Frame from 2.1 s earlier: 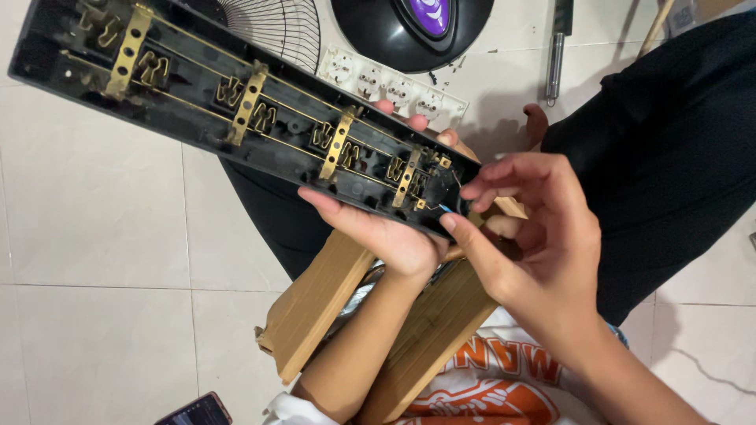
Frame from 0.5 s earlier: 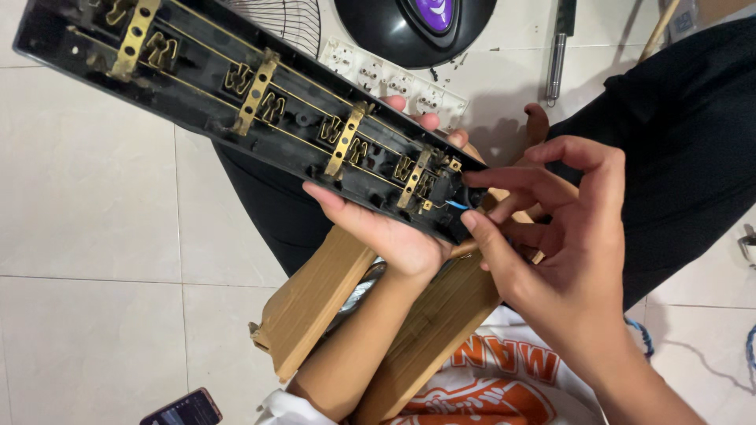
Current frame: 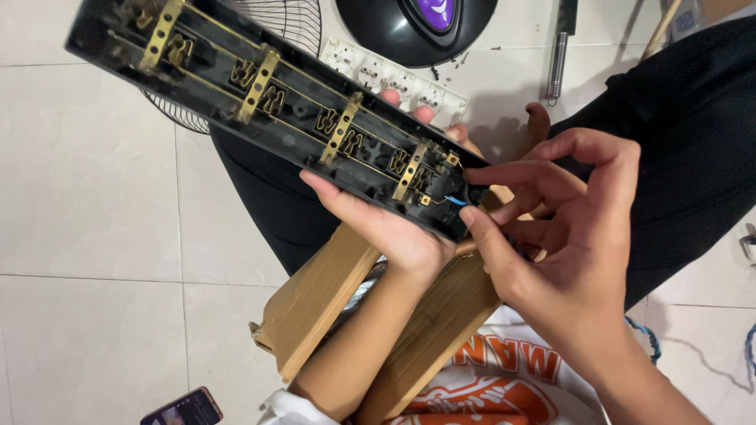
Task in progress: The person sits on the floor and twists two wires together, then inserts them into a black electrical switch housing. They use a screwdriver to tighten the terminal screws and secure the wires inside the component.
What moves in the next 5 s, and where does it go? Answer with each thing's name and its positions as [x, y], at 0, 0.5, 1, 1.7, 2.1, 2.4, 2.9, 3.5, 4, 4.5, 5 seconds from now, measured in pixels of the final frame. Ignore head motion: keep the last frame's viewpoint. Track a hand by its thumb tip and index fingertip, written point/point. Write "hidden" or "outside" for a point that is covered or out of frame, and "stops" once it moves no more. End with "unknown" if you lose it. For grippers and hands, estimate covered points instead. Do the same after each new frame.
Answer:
black power strip housing with brass contacts: [278, 100] [261, 100] [271, 105] [271, 98] [261, 98] [251, 100] [247, 99] [265, 93] [288, 68] [261, 71] [281, 62]
blue and black twisted cable: [458, 202] [457, 199] [458, 201] [466, 195] [450, 193] [451, 193] [455, 192] [468, 190] [452, 198] [433, 214] [480, 273]
left hand: [303, 177]/[361, 97] [307, 184]/[357, 100] [305, 183]/[356, 101] [307, 179]/[372, 93] [298, 177]/[369, 89] [290, 180]/[359, 88] [286, 176]/[350, 83] [288, 169]/[362, 85] [284, 152]/[376, 80] [269, 160]/[367, 85] [445, 204]/[417, 131]
right hand: [467, 209]/[550, 154] [472, 203]/[541, 135] [471, 210]/[551, 139] [488, 196]/[547, 138] [472, 202]/[532, 159] [467, 212]/[470, 196] [473, 209]/[472, 193] [478, 204]/[483, 217] [457, 207]/[455, 220] [443, 230]/[428, 218] [443, 222]/[427, 205]

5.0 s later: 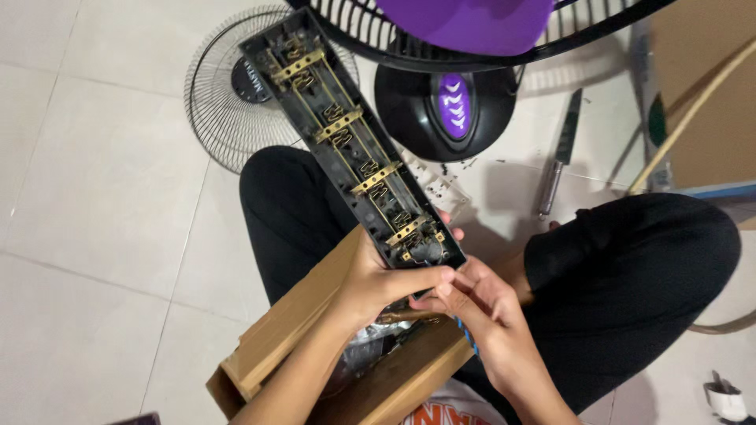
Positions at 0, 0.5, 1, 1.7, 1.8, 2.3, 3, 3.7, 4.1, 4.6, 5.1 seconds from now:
black power strip housing with brass contacts: [352, 148] [325, 162] [352, 203] [361, 208] [366, 191] [308, 157] [294, 165] [334, 188] [336, 188] [335, 195] [334, 194]
blue and black twisted cable: [465, 332] [475, 339] [531, 384] [543, 393] [549, 400] [473, 340] [417, 308] [441, 356] [424, 301] [430, 307] [426, 312]
left hand: [446, 271]/[434, 214] [435, 273]/[381, 175] [424, 281]/[372, 175] [416, 265]/[376, 176] [434, 267]/[382, 167] [423, 267]/[368, 165] [396, 256]/[369, 190] [406, 263]/[394, 204] [410, 259]/[392, 200] [402, 253]/[388, 195] [400, 262]/[389, 207]
right hand: [441, 286]/[430, 271] [491, 264]/[469, 277] outside [615, 301]/[623, 304] [648, 299]/[649, 304] [707, 174]/[695, 167] [458, 170]/[457, 165] [452, 165]/[455, 168] [416, 388]/[393, 367] [414, 343]/[417, 335] [407, 343]/[409, 336]

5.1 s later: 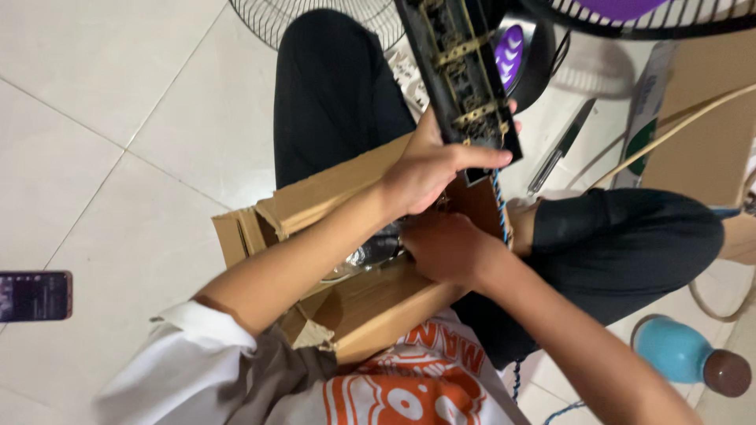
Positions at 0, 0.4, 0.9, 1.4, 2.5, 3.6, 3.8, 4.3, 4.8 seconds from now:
black power strip housing with brass contacts: [461, 65] [454, 20] [469, 66] [470, 64] [453, 68] [453, 60] stops
blue and black twisted cable: [502, 215] [499, 225] [522, 263] [553, 304] [555, 286] [552, 280] [551, 280] [552, 280] [545, 276]
black-handled screwdriver: hidden hidden [431, 304] hidden [549, 115] [510, 119] [506, 122] [504, 121] [500, 122]
left hand: [503, 159]/[508, 103] [506, 180]/[513, 122] [523, 207]/[530, 151] [538, 208]/[524, 129] [527, 205]/[483, 93] [523, 200]/[485, 88] [521, 199]/[483, 88] [523, 198]/[486, 87] [518, 198]/[492, 99]
right hand: [422, 253]/[421, 248] [426, 279]/[437, 275] [436, 324]/[446, 311] [598, 152]/[592, 166] [553, 127]/[549, 127] [506, 133]/[504, 128] stops

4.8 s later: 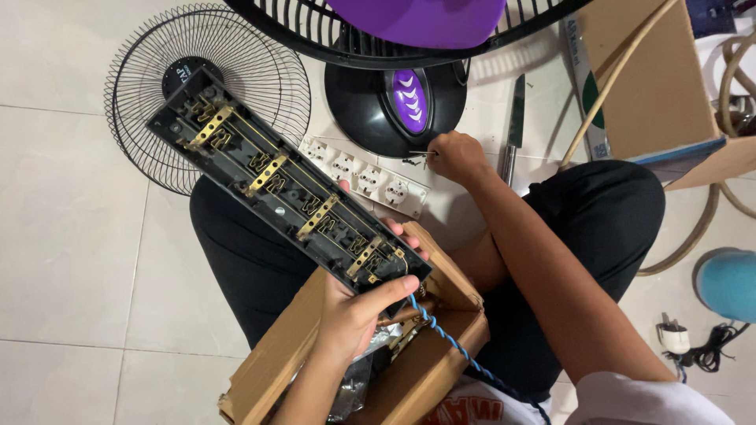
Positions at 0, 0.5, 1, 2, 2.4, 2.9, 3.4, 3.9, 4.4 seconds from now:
black power strip housing with brass contacts: [289, 191] [279, 185] [299, 181] [304, 161] [301, 165] [308, 164] [306, 166] [299, 166] [298, 169]
blue and black twisted cable: [467, 355] [442, 360] [432, 369] [425, 370] [422, 372] stops
black-handled screwdriver: [429, 153] [442, 146] [467, 252] [402, 296] [417, 269] [417, 276] [413, 267] [415, 285] [422, 289]
left hand: [411, 285]/[356, 197] [402, 290]/[381, 230] [401, 290]/[373, 233] [404, 292]/[385, 234] [400, 293]/[390, 243] [402, 296]/[384, 244] [403, 293]/[385, 238] [401, 294]/[382, 236] [399, 298]/[382, 239]
right hand: [434, 160]/[433, 158] [426, 148]/[431, 148] [438, 247]/[430, 236] [416, 290]/[383, 262] [415, 268]/[394, 252] [433, 270]/[394, 258] [434, 266]/[388, 256] [408, 275]/[384, 255] [403, 260]/[394, 255]

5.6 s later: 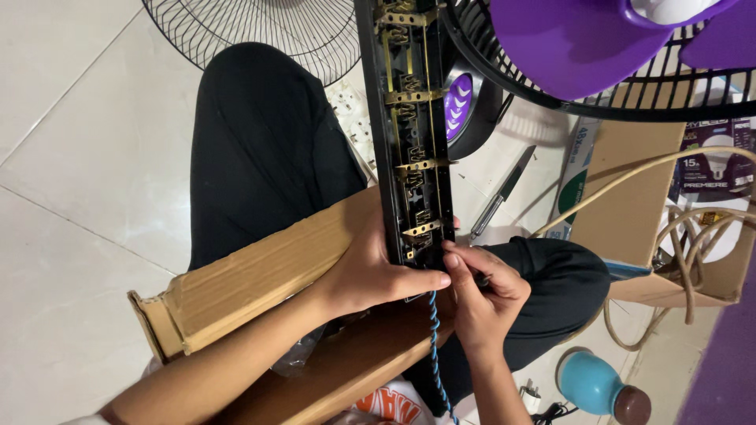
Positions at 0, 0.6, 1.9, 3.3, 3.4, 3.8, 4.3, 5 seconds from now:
blue and black twisted cable: [435, 357] [435, 359] [440, 363] [413, 297] [436, 292] [433, 292] [436, 287] [440, 351]
black-handled screwdriver: [480, 279] [501, 246] [552, 269] [468, 323] [467, 324] [460, 334] [469, 324] [478, 277]
left hand: [444, 282]/[448, 218] [443, 284]/[446, 222] [443, 283]/[448, 221] [447, 275]/[441, 209] [446, 272]/[442, 209] [442, 269]/[448, 215] stops
right hand: [451, 256]/[453, 245] [499, 251]/[487, 247] [530, 266]/[525, 262] [436, 331]/[430, 326] [435, 332]/[429, 327] [431, 344]/[425, 332] [438, 327]/[432, 317] [457, 252]/[463, 244]

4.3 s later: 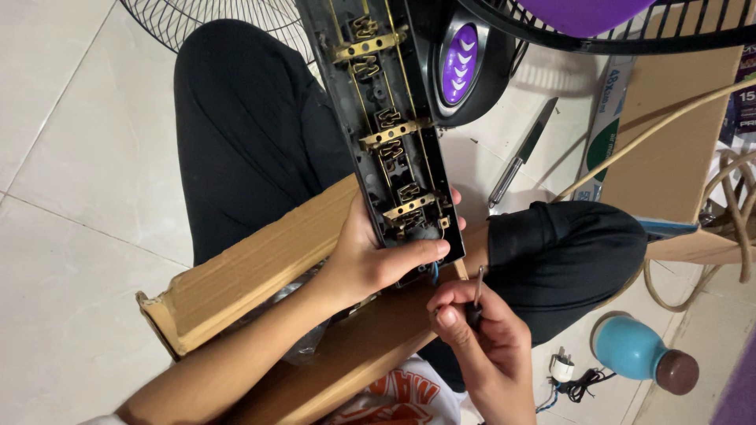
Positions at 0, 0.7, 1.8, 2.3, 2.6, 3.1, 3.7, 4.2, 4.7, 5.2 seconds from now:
black power strip housing with brass contacts: [380, 97] [389, 98] [389, 100] [395, 102] [393, 101] [394, 103] [394, 107] [399, 104] stops
blue and black twisted cable: [435, 273] [441, 341] stops
black-handled screwdriver: [476, 307] [481, 258] [479, 255] [483, 245] [500, 252] [592, 252] [517, 296] [505, 282] [502, 274] [525, 251]
left hand: [441, 247]/[440, 189] [440, 251]/[443, 195] [439, 252]/[443, 199] [441, 248]/[447, 205] [442, 249]/[444, 195] [445, 254]/[449, 196] [447, 253]/[446, 196] [447, 253]/[448, 200] [449, 252]/[450, 196] [446, 255]/[456, 204]
right hand: [443, 312]/[437, 301] [457, 232]/[462, 224] [451, 233]/[460, 226] [449, 232]/[469, 227] [456, 234]/[466, 232] [594, 261]/[620, 272] [517, 302]/[519, 277] [501, 282]/[512, 264] [494, 275]/[568, 291] [580, 274]/[590, 250]

